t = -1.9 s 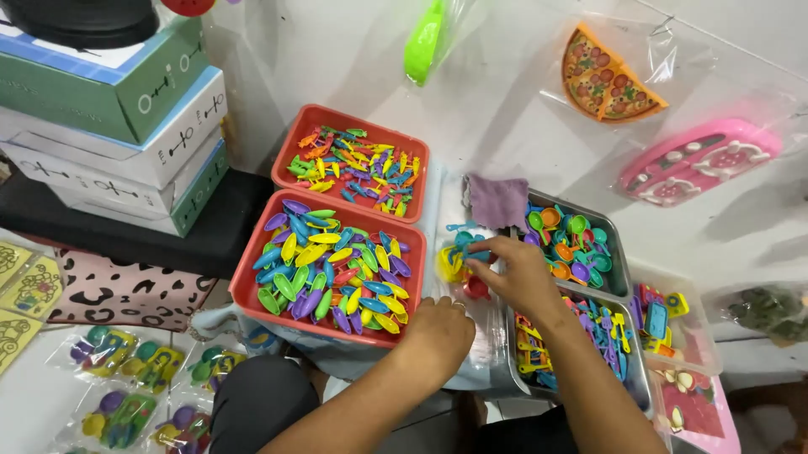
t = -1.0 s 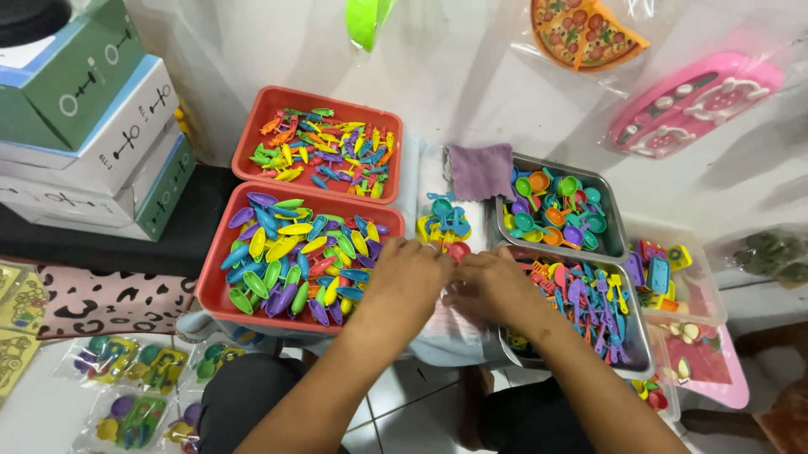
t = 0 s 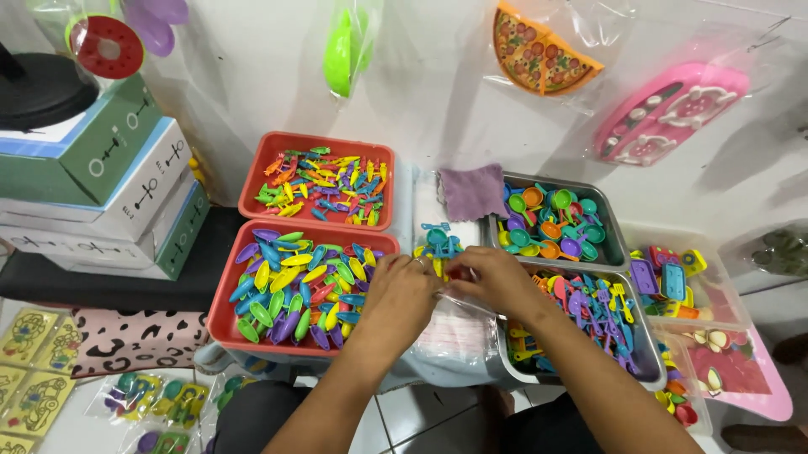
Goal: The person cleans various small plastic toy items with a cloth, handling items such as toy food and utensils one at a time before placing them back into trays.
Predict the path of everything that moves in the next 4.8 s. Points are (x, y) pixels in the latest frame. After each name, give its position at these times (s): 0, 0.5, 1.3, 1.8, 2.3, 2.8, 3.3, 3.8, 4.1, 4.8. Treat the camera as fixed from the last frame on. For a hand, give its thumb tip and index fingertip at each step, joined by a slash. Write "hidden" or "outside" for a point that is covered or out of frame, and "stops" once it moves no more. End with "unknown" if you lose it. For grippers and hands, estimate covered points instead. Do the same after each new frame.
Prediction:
clear plastic zip bag: (452, 288) (444, 271) (467, 252) (495, 275) (495, 272) (498, 271) (498, 270) (496, 270) (492, 274) (486, 244)
left hand: (438, 293)/(443, 291) (433, 272)/(435, 274) (453, 252)/(447, 217) (491, 270)/(491, 262) (497, 275)/(495, 267) (492, 268)/(493, 263) (497, 272)/(497, 265) (490, 264)/(492, 258) (491, 266)/(494, 264) (486, 255)/(489, 235)
right hand: (451, 289)/(449, 275) (449, 277)/(450, 262) (470, 299)/(464, 291) (509, 287)/(514, 244) (512, 274)/(539, 222) (508, 276)/(520, 241) (511, 276)/(514, 252) (516, 274)/(543, 235) (512, 276)/(512, 245) (464, 316)/(471, 290)

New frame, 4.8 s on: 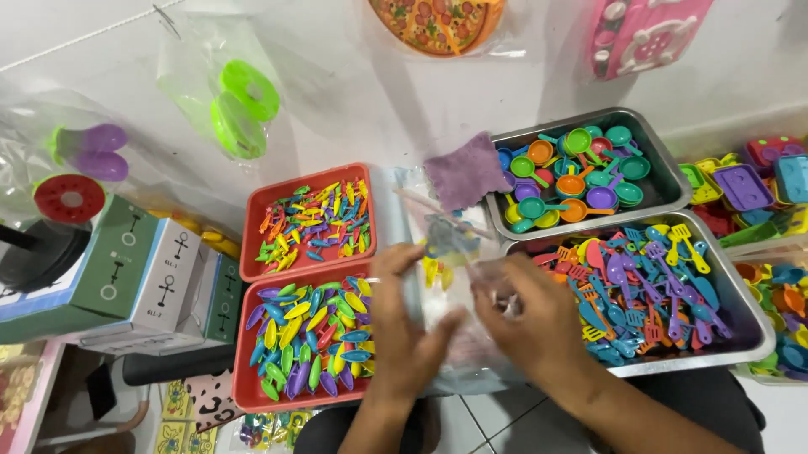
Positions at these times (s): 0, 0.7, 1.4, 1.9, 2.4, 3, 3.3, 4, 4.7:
clear plastic zip bag: (452, 259) (434, 276) (458, 296) (379, 285) (373, 276) (398, 281) (404, 284) (451, 297) (475, 308)
yellow toy stove with blue burners: (448, 243) (448, 243) (448, 243) (438, 252) (437, 242) (434, 242) (415, 207) (499, 231) (480, 248)
left hand: (444, 278)/(447, 251) (411, 259)/(427, 245) (456, 291)/(460, 272) (365, 265)/(373, 254) (362, 274)/(374, 263) (377, 273)/(391, 263) (380, 277)/(393, 267) (451, 288)/(460, 274) (482, 310)/(484, 295)
right hand: (447, 346)/(449, 314) (463, 338)/(451, 281) (468, 285)/(475, 247) (461, 268)/(418, 231) (454, 262)/(408, 226) (439, 267)/(414, 232) (415, 231)/(406, 184) (512, 242)/(518, 214) (499, 251)/(504, 224)

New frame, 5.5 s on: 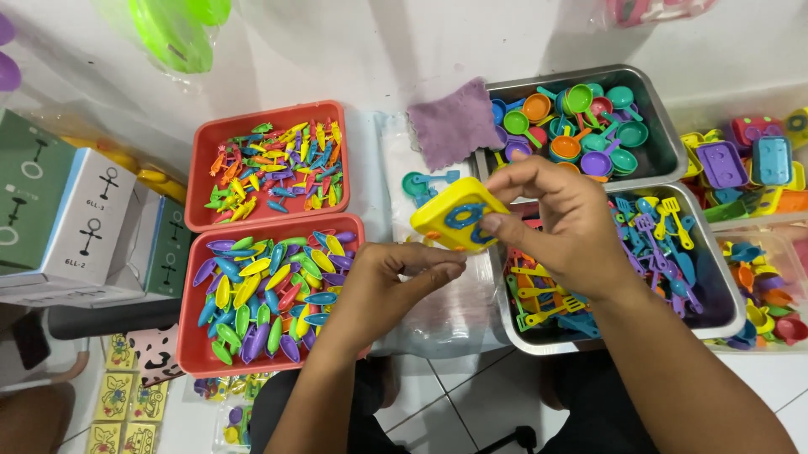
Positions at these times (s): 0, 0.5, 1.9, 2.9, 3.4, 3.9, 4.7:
clear plastic zip bag: (454, 280) (454, 279) (451, 278) (448, 283) (452, 283) (447, 281) (450, 247)
yellow toy stove with blue burners: (462, 216) (470, 215) (457, 244) (447, 252) (458, 257) (444, 253) (453, 262)
left hand: (455, 276)/(460, 258) (452, 271)/(462, 256) (453, 271)/(459, 263) (446, 262)/(448, 265) (457, 269)/(460, 265) (442, 259)/(450, 240) (453, 287)/(464, 249)
right hand: (490, 229)/(489, 191) (488, 219)/(483, 187) (473, 231)/(470, 229) (455, 284)/(459, 241) (439, 302)/(436, 227) (449, 287)/(455, 224) (490, 230)/(491, 220)

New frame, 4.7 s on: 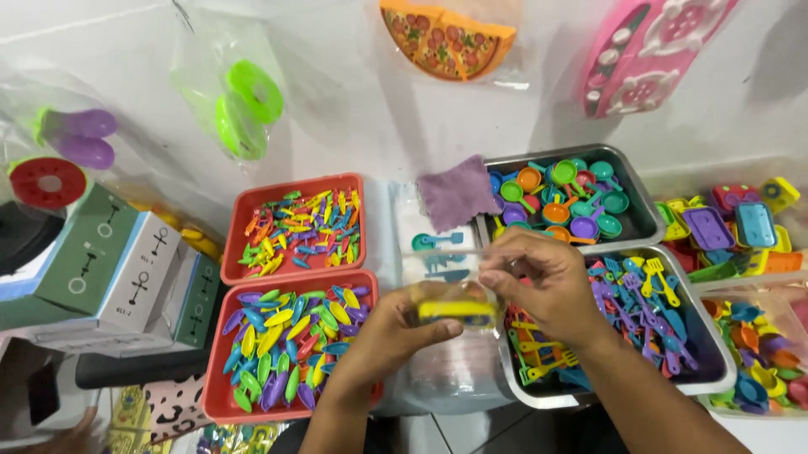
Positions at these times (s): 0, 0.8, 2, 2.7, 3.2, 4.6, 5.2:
clear plastic zip bag: (452, 296) (444, 293) (413, 322) (402, 329) (397, 316) (410, 342) (416, 343)
yellow toy stove with blue burners: (456, 310) (443, 309) (416, 400) (400, 411) (390, 422) (403, 408) (408, 410)
blue joined toy utensil set: (446, 257) (446, 257) (446, 257) (447, 255) (456, 197) (441, 252) (434, 265)
left hand: (455, 333)/(465, 298) (430, 301)/(434, 290) (395, 294)/(403, 283) (388, 304)/(398, 290) (390, 306)/(405, 289) (427, 310)/(433, 272) (433, 311)/(435, 273)
right hand: (486, 281)/(486, 272) (457, 327)/(452, 287) (466, 289)/(459, 268) (441, 245)/(428, 226) (474, 212)/(470, 181) (471, 253)/(474, 234) (459, 254)/(449, 235)

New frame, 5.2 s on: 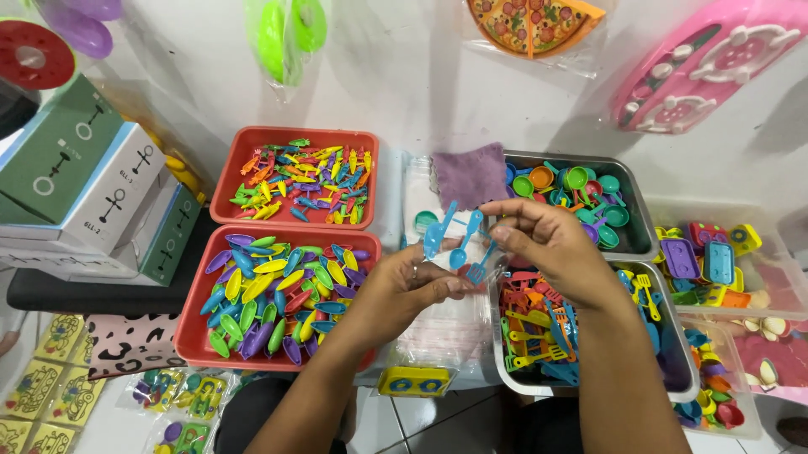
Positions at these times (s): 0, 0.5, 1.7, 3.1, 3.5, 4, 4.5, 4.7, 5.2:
clear plastic zip bag: (432, 315) (432, 314) (435, 314) (445, 317) (442, 314) (463, 287) (502, 235) stops
yellow toy stove with blue burners: (415, 381) (415, 382) (419, 382) (427, 384) (428, 383) (445, 364) (475, 318) (491, 314) (465, 324)
blue joined toy utensil set: (465, 240) (487, 232) (465, 248) (456, 271) (449, 272) (485, 262) (513, 248) (513, 241) (490, 261)
left hand: (457, 286)/(461, 247) (460, 299)/(464, 256) (465, 299)/(466, 258) (464, 294)/(459, 251) (460, 288)/(451, 238) (469, 344)/(480, 307) (478, 301)/(485, 302) (490, 316)/(499, 277) (473, 304)/(477, 292)
right hand: (496, 232)/(483, 211) (498, 224)/(496, 215) (471, 245)/(476, 218) (467, 262)/(466, 248) (459, 261)/(486, 186) (505, 235)/(510, 232) (529, 280)/(525, 224) (520, 245)/(528, 231) (535, 221)/(531, 204)

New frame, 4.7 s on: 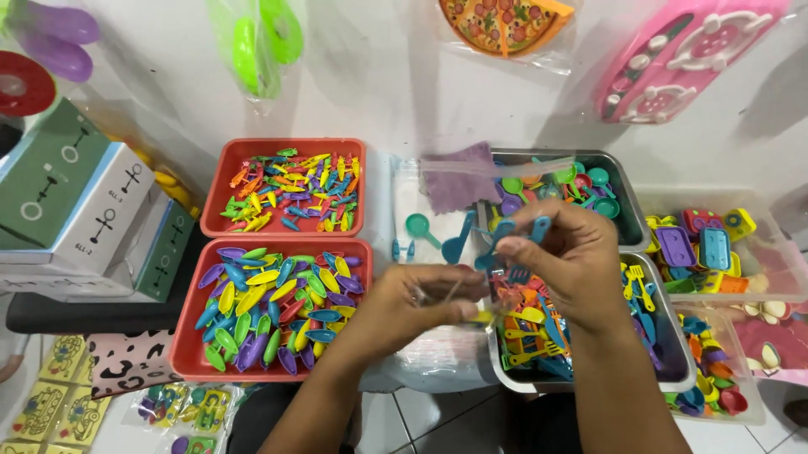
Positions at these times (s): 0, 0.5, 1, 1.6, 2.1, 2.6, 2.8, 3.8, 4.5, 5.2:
clear plastic zip bag: (486, 240) (486, 234) (484, 225) (486, 224) (492, 191) (476, 237) (475, 240) (481, 251) (481, 241) (471, 245)
yellow toy stove with blue burners: (477, 315) (455, 326) (458, 318) (454, 325) (453, 295) stops
blue joined toy utensil set: (492, 242) (472, 263) (475, 244) (475, 276) (478, 248) (469, 250) (468, 253) (464, 258) (460, 258) (457, 266)
left hand: (476, 317)/(483, 278) (461, 306)/(466, 294) (467, 321)/(476, 286) (462, 315)/(467, 294) (461, 319)/(461, 295) (458, 320)/(448, 299) (457, 323)/(446, 302) (456, 321)/(451, 290) (454, 315)/(452, 278) (456, 317)/(453, 286)
right hand: (501, 246)/(508, 232) (513, 221)/(509, 205) (516, 220)/(518, 209) (514, 225)/(517, 202) (494, 246)/(492, 231) (488, 243)/(483, 222) (491, 245)/(487, 223) (470, 256)/(472, 249) (473, 250)/(474, 238) (469, 262)/(470, 251)

